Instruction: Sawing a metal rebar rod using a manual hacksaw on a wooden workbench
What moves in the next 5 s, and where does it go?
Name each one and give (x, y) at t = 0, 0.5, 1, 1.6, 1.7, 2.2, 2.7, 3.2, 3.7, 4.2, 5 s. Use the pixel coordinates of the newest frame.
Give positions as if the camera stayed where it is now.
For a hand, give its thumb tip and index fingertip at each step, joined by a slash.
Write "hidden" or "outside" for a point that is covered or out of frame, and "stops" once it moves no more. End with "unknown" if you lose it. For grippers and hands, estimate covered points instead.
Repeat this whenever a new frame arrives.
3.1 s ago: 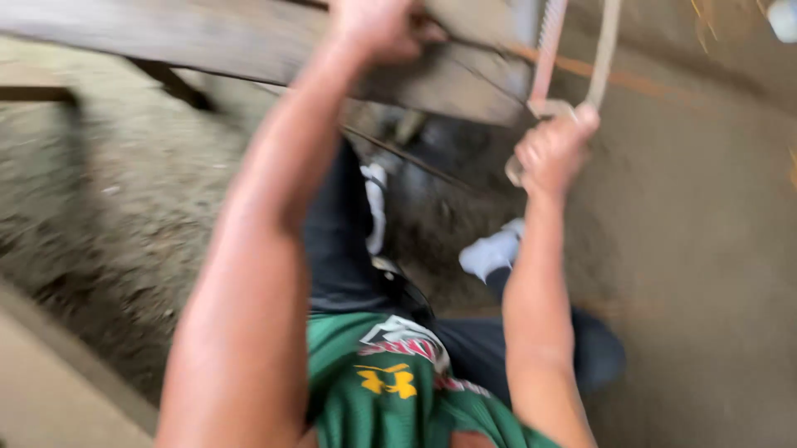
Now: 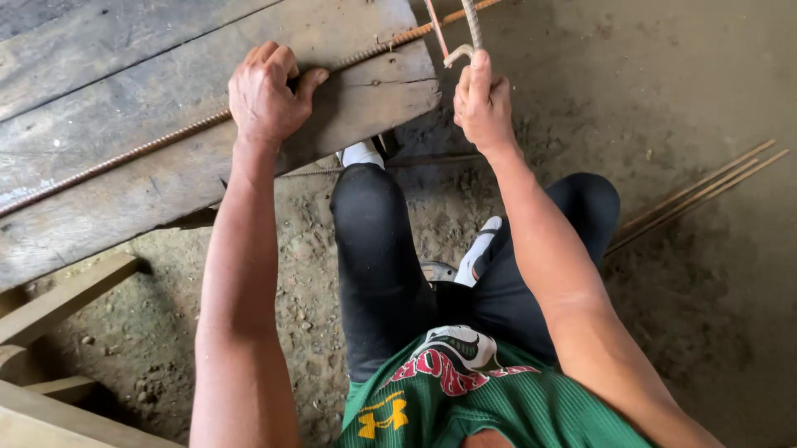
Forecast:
hacksaw with bent rebar frame: (456, 22) (470, 48) (498, 102) (490, 105) (485, 72) (494, 87) (466, 24) outside (467, 23) outside (460, 43)
right hand: (479, 66)/(481, 91) (522, 141)/(510, 135) (542, 224)/(547, 230) (542, 214)/(537, 244) (539, 176)/(525, 209) (544, 199)/(530, 226) (527, 126)/(510, 156) (494, 60)/(483, 98) (532, 123)/(509, 161) (470, 52)/(469, 100) (503, 122)/(499, 158)

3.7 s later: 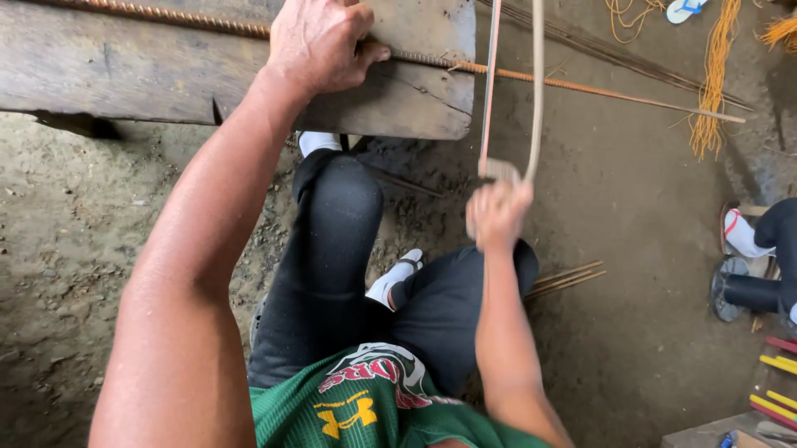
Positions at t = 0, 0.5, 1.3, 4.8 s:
hacksaw with bent rebar frame: (514, 87) (503, 41) (521, 103) (500, 98)
right hand: (527, 192)/(495, 215) (529, 116)/(499, 152) (527, 185)/(500, 211) (509, 187)/(499, 177)

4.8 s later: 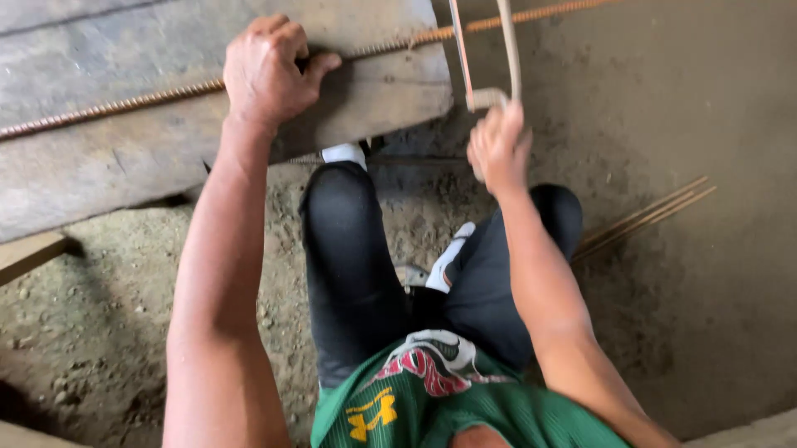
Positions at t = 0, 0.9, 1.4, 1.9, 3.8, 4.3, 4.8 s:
hacksaw with bent rebar frame: (488, 52) (500, 96) (486, 54) (497, 59) (487, 72) (507, 61) (487, 16)
round dark plastic stool: (408, 280) (408, 280) (408, 280) (408, 280) (408, 280) (398, 284) (403, 239)
right hand: (526, 143)/(514, 136) (539, 174)/(516, 195) (523, 126)/(501, 131) (535, 137)/(510, 163) (489, 106)/(500, 107) (526, 107)/(511, 120) (527, 120)/(513, 160)

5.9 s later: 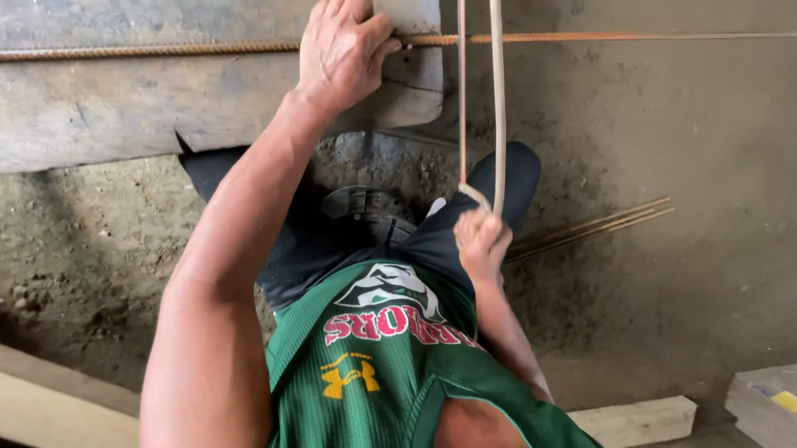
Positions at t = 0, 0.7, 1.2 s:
right hand: (478, 221)/(479, 215) (473, 233)/(481, 238) (489, 240)/(485, 245)

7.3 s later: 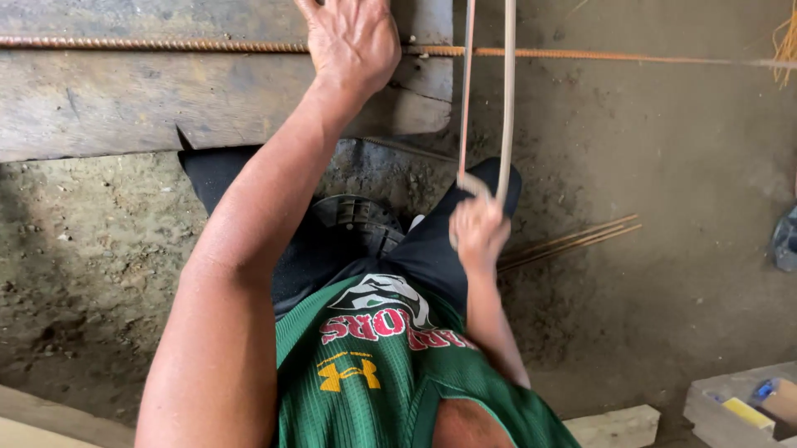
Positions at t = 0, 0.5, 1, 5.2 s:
hacksaw with bent rebar frame: (489, 90) (492, 65) (489, 76) (487, 70)
left hand: (375, 19)/(384, 9) (375, 18)/(382, 3) (384, 29)/outside (416, 45)/(403, 36)
right hand: (492, 210)/(475, 213) (483, 152)/(482, 162) (490, 153)/(483, 160) (491, 175)/(482, 176)

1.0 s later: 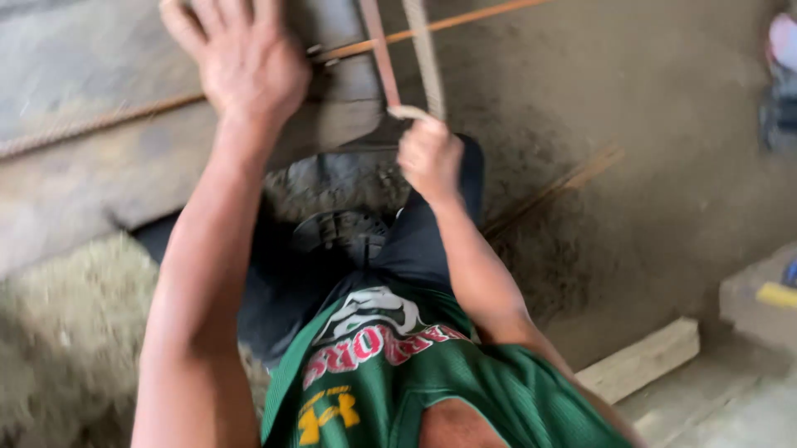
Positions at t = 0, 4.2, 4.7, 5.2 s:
hacksaw with bent rebar frame: (405, 56) (404, 49) (413, 20) (414, 26)
left hand: (274, 45)/(269, 9) (313, 51)/(296, 46) stops
right hand: (432, 133)/(428, 141) (442, 153)/(435, 155) (434, 108)/(427, 115) (462, 150)/(447, 154)

